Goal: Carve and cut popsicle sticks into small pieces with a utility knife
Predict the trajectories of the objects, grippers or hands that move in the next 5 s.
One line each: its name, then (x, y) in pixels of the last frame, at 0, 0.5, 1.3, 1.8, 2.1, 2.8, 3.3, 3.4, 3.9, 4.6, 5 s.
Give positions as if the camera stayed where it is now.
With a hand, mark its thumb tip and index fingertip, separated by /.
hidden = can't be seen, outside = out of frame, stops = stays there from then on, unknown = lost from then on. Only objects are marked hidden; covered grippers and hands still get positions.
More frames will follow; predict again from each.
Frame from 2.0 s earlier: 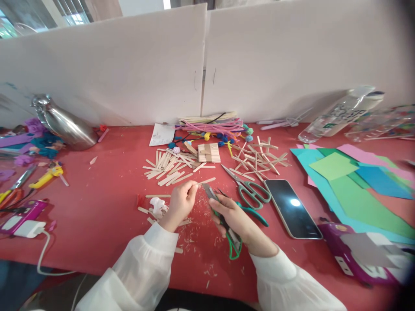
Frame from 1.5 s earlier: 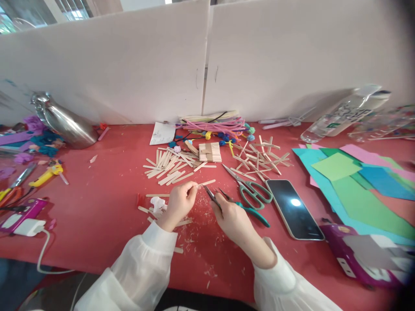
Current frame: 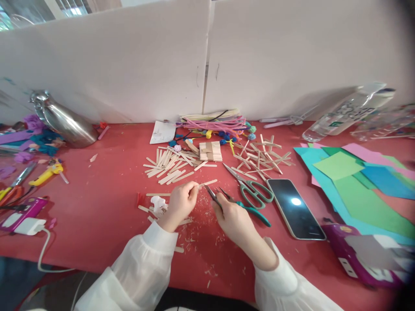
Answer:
green utility knife: (219, 206) (214, 198) (212, 199) (212, 200) (212, 201) (224, 224) (221, 209) (221, 208) (221, 224) (227, 203) (233, 204)
wooden popsicle stick: (207, 183) (208, 186) (204, 187) (205, 187) (204, 189) (206, 183) (204, 181) (205, 181) (208, 183) (205, 180) (213, 194)
left hand: (197, 186)/(197, 194) (198, 189)/(199, 197) (195, 189)/(197, 196) (195, 189)/(196, 198) (195, 190)/(194, 200) (197, 186)/(199, 192) (196, 185)/(195, 194) (196, 185)/(196, 194) (198, 186)/(199, 194) (198, 183)/(200, 191) (210, 194)/(203, 209)
right hand: (215, 203)/(216, 207) (228, 210)/(221, 211) (227, 209)/(219, 205) (225, 207)/(218, 202) (226, 209)/(218, 203) (206, 202)/(207, 210) (208, 202)/(218, 212) (209, 201)/(219, 212) (206, 201)/(213, 212) (214, 194)/(220, 204) (223, 186)/(226, 191)

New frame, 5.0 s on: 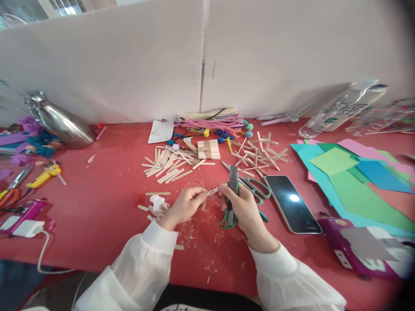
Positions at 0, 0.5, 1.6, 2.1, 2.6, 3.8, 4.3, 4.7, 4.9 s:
green utility knife: (231, 200) (222, 202) (218, 211) (219, 202) (219, 203) (220, 203) (220, 201) (235, 196) (237, 196)
wooden popsicle stick: (211, 192) (205, 178) (203, 176) (202, 175) (204, 177) (205, 179) (205, 179) (208, 181) (216, 189)
left hand: (208, 192)/(202, 207) (197, 183)/(201, 188) (196, 182)/(197, 191) (195, 182)/(197, 188) (196, 184)/(199, 186) (196, 184)/(199, 187) (197, 184)/(198, 193) (201, 184)/(201, 196) (211, 194)/(210, 200)
right hand: (220, 183)/(224, 188) (212, 197)/(219, 203) (208, 196)/(213, 204) (212, 199)/(212, 189) (212, 200)/(213, 187) (212, 198)/(214, 191) (215, 198)/(216, 192) (223, 182)/(222, 188) (221, 185)/(224, 191)

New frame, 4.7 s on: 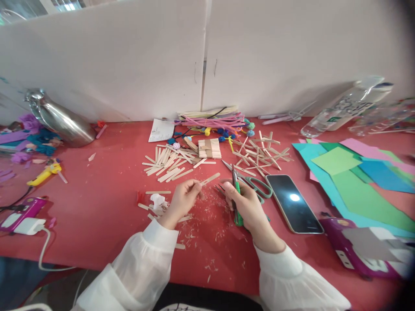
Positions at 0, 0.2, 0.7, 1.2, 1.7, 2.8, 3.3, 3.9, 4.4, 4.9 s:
green utility knife: (237, 195) (238, 195) (222, 201) (236, 195) (223, 203) (220, 210) (221, 204) (221, 221) (221, 206) (225, 222)
wooden popsicle stick: (209, 180) (217, 188) (202, 185) (212, 189) (206, 175) (209, 176) stops
left hand: (202, 183)/(202, 195) (212, 193)/(211, 199) (209, 187)/(204, 190) (204, 189)/(202, 195) (197, 181)/(197, 189) (201, 182)/(201, 191) stops
right hand: (225, 182)/(223, 187) (223, 184)/(225, 190) (208, 198)/(213, 200) (223, 187)/(226, 193) (215, 192)/(217, 200) (211, 193)/(213, 199) (213, 195)/(216, 203) (210, 195)/(214, 203) (212, 195)/(215, 202) (212, 191)/(212, 197)

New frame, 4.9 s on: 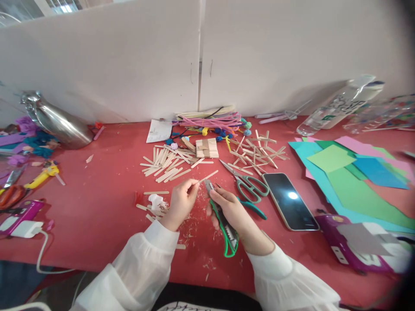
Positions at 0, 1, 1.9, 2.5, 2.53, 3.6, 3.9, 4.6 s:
green utility knife: (222, 220) (224, 218) (232, 218) (231, 202) (231, 202) (220, 206) (223, 209) (214, 202)
wooden popsicle stick: (207, 177) (208, 181) (191, 171) (212, 192) (212, 192) (199, 183) (201, 192) (198, 187)
left hand: (198, 184)/(199, 190) (198, 185)/(196, 193) (184, 176)/(183, 184) (206, 190)/(204, 202) (206, 190)/(205, 202) (208, 192)/(201, 195) (196, 179)/(195, 186) (193, 180)/(195, 186)
right hand: (209, 191)/(209, 196) (210, 196)/(214, 203) (212, 199)/(221, 208) (220, 184)/(226, 191) (220, 184)/(225, 191) (205, 197)/(210, 195) (209, 201)/(213, 200) (209, 200)/(211, 204)

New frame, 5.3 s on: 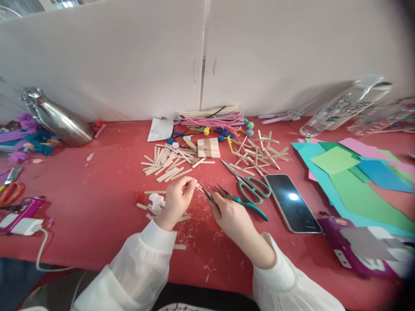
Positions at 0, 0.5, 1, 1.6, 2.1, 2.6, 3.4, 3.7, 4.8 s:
green utility knife: (214, 201) (214, 201) (217, 205) (218, 206) (216, 205) (224, 227) (222, 215) (223, 219) (222, 208)
wooden popsicle stick: (200, 187) (201, 188) (203, 186) (201, 184) (204, 186) (206, 181) (210, 181) (210, 182) (201, 183)
left hand: (195, 181)/(196, 187) (196, 182)/(197, 188) (196, 185)/(200, 187) (193, 180)/(195, 183) (196, 184)/(199, 186) (194, 178)/(196, 180) (197, 178)/(198, 182) (198, 180)/(199, 183) (208, 188)/(209, 195)
right hand: (210, 200)/(213, 205) (211, 201)/(213, 206) (210, 201)/(215, 210) (210, 199)/(216, 208) (211, 201)/(214, 208) (208, 193)/(206, 205) (211, 195)/(217, 206) (209, 195)/(215, 205) (208, 192)/(215, 193)

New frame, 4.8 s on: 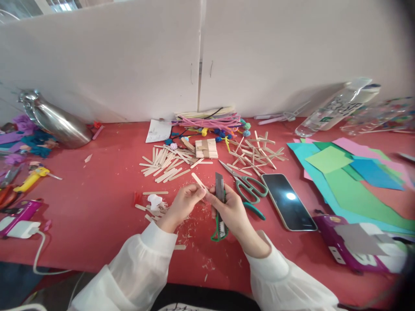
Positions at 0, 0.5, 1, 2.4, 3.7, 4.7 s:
green utility knife: (220, 207) (226, 208) (225, 196) (217, 203) stops
wooden popsicle stick: (200, 183) (211, 199) (203, 178) (206, 184) stops
left hand: (207, 188)/(208, 195) (214, 202)/(204, 213) (196, 183)/(198, 188) (196, 186)/(198, 190) stops
right hand: (207, 192)/(213, 193) (215, 186)/(219, 192) (217, 188)/(218, 191) (214, 196)/(215, 198) (218, 201)/(214, 196) (214, 201)/(217, 206)

